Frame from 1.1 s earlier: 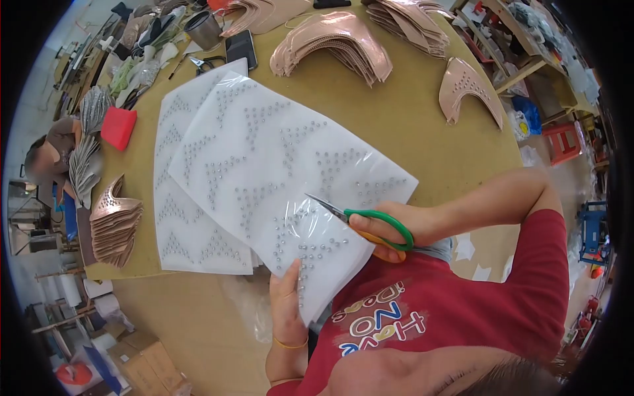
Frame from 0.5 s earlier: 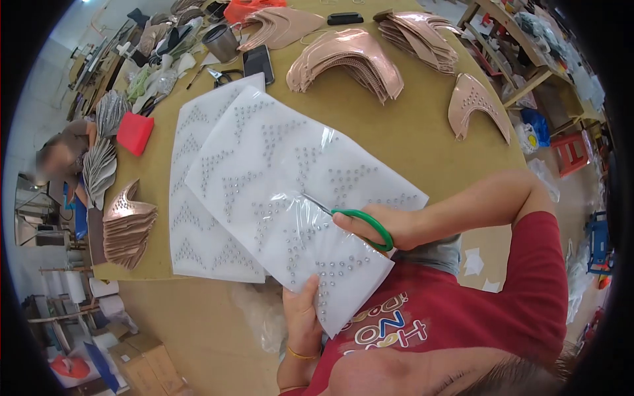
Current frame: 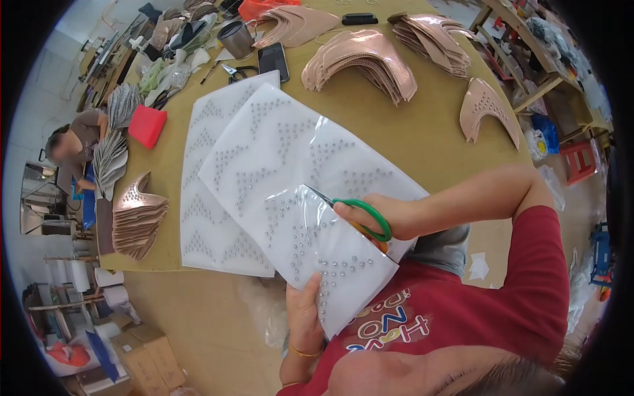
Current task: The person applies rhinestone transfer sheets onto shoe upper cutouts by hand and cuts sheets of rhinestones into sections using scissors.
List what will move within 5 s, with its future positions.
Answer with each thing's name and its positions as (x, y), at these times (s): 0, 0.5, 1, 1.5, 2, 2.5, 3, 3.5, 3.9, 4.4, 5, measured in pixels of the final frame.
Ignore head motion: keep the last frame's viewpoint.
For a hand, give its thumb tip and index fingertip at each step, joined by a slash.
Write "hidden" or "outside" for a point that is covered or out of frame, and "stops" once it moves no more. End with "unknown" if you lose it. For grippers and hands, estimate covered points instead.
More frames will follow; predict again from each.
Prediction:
green and orange scissors: (347, 212) (333, 204) (317, 191) (297, 175) (284, 168) (266, 154) (251, 151) (239, 144) (212, 129) (411, 80) (461, 96)
white rhinestone transfer sheet: (307, 183) (304, 184) (304, 175) (308, 155) (311, 154) (325, 176) (324, 175) (322, 177) (306, 157) stops
long rhinestone transfer strip: hidden hidden hidden hidden hidden hidden hidden hidden (262, 268) (326, 203) (364, 184)
left hand: (321, 273)/(308, 252) (311, 282)/(297, 260) (294, 282)/(283, 260) (286, 290)/(278, 265) (282, 295)/(276, 270) (278, 301)/(275, 274) (277, 307)/(276, 281) (279, 313)/(278, 285) (284, 318)/(265, 293) (285, 275)/(289, 247) (293, 291)/(288, 290)
right hand: (333, 203)/(340, 235) (314, 190)/(337, 230) (301, 180)/(328, 215) (280, 167)/(307, 198) (266, 157)/(292, 187) (247, 144)/(271, 170) (228, 138)/(253, 164) (213, 133)/(237, 156) (208, 153)/(220, 150) (383, 91)/(384, 81) (441, 99)/(445, 95)

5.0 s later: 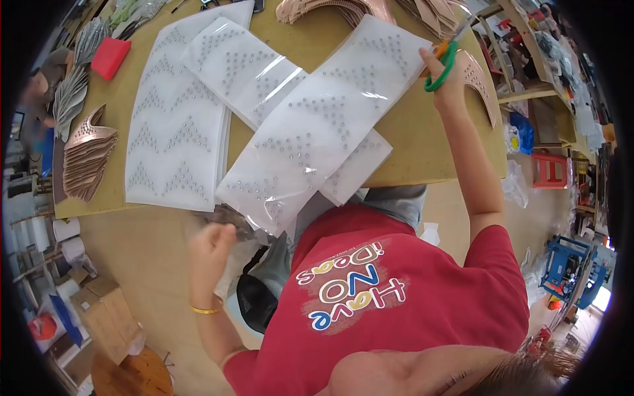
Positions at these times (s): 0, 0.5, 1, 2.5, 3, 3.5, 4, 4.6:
green and orange scissors: (446, 54) (380, 233) (338, 229) (284, 163) (275, 142) (376, 148) (391, 200) (362, 191)
long rhinestone transfer strip: (322, 124) (324, 144) (333, 140) (302, 114) (303, 102) (303, 102) (338, 104) (357, 98)
small rhinestone transfer piece: hidden hidden hidden (243, 203) (182, 169) (140, 159) (151, 152) (151, 152)
left hand: (232, 229)/(228, 228) (239, 199)/(247, 187) (244, 194)/(248, 185) (227, 197)/(237, 183) (165, 172)/(174, 161) (124, 166)/(100, 173) (248, 173)/(262, 169) (273, 134)/(285, 132)
right hand: (423, 51)/(428, 50) (379, 246)/(379, 245) (330, 219)/(341, 251) (268, 153)/(316, 186) (261, 129)/(292, 169) (383, 172)/(373, 167) (397, 196)/(389, 224) (361, 183)/(362, 217)

